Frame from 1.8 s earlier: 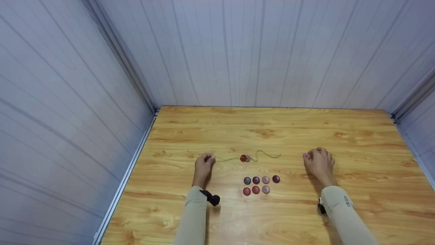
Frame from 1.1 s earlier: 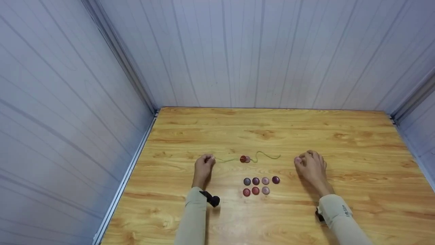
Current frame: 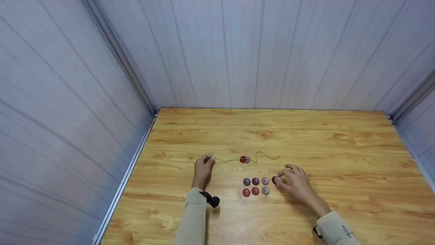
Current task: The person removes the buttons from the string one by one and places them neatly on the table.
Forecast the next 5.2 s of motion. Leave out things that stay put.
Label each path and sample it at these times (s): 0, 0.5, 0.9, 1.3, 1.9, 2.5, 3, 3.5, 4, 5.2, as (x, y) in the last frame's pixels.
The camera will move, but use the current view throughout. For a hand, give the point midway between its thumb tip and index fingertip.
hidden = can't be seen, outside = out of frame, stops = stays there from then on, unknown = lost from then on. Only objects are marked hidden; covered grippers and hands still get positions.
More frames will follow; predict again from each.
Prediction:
light pink button: (277, 180) (276, 188) stops
thin green string: (251, 161) (251, 160) (251, 161) (251, 160) (251, 160) (251, 160) (251, 160) (237, 159) stops
right hand: (275, 178) (273, 186) (273, 187) (273, 188) (269, 170) (257, 160) (253, 159) (247, 158) stops

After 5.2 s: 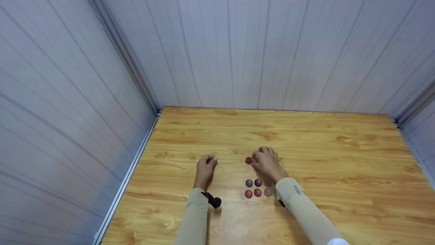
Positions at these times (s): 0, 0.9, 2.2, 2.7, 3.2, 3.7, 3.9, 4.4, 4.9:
light pink button: (254, 161) (263, 159) (281, 157) (286, 156) (290, 156) (295, 156) (297, 156) (301, 155) (304, 156)
thin green string: (241, 161) (254, 159) (256, 159) (258, 158) stops
right hand: (250, 159) (261, 156) (279, 154) (284, 153) (289, 153) (293, 153) (295, 153) (299, 153) (304, 153)

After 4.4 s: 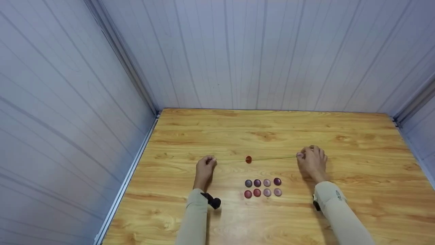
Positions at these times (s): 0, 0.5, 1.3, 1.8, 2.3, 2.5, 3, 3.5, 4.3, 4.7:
light pink button: (300, 155) (303, 156) (305, 157) (307, 157) (307, 158) (304, 159) (297, 164) (290, 172) (289, 181) (288, 183)
thin green string: (259, 159) (259, 159) (260, 160) (256, 160) (249, 163) stops
right hand: (298, 153) (303, 153) (305, 155) (305, 155) (305, 155) (302, 156) (295, 161) (288, 170) (285, 180) (286, 180)

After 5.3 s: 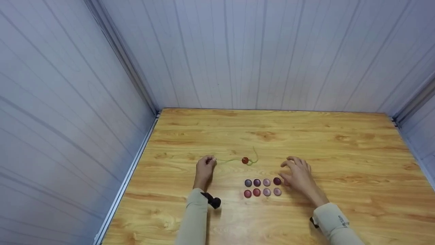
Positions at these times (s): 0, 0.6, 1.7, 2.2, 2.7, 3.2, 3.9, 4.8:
red button: (245, 161) (245, 161) (244, 161) (244, 160) (251, 158) (260, 156) (273, 155) (289, 155)
thin green string: (249, 163) (249, 163) (238, 159) (237, 160) (242, 161) (247, 160) (253, 158) (256, 158)
right hand: (278, 169) (261, 160) (245, 158) (243, 159) (250, 158) (259, 156) (272, 154) (287, 153)

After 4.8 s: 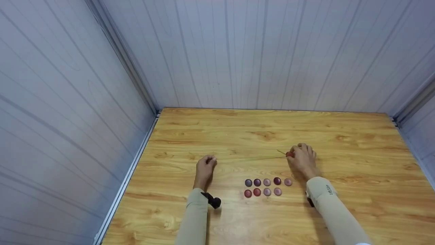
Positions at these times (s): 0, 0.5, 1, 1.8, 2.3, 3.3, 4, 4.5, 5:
red button: (290, 154) (296, 153) (302, 153) (305, 154) (305, 154) (306, 155) (298, 162) (295, 175) (290, 190)
thin green string: (256, 158) (257, 157) (259, 157) (260, 158) (259, 158) (225, 165) (224, 168) stops
left hand: (213, 158) (214, 158) (214, 158) (214, 157) (214, 158) (213, 157) (202, 157) (192, 157) (191, 159)
right hand: (287, 153) (294, 152) (300, 152) (303, 154) (303, 153) (303, 154) (296, 162) (294, 176) (288, 188)

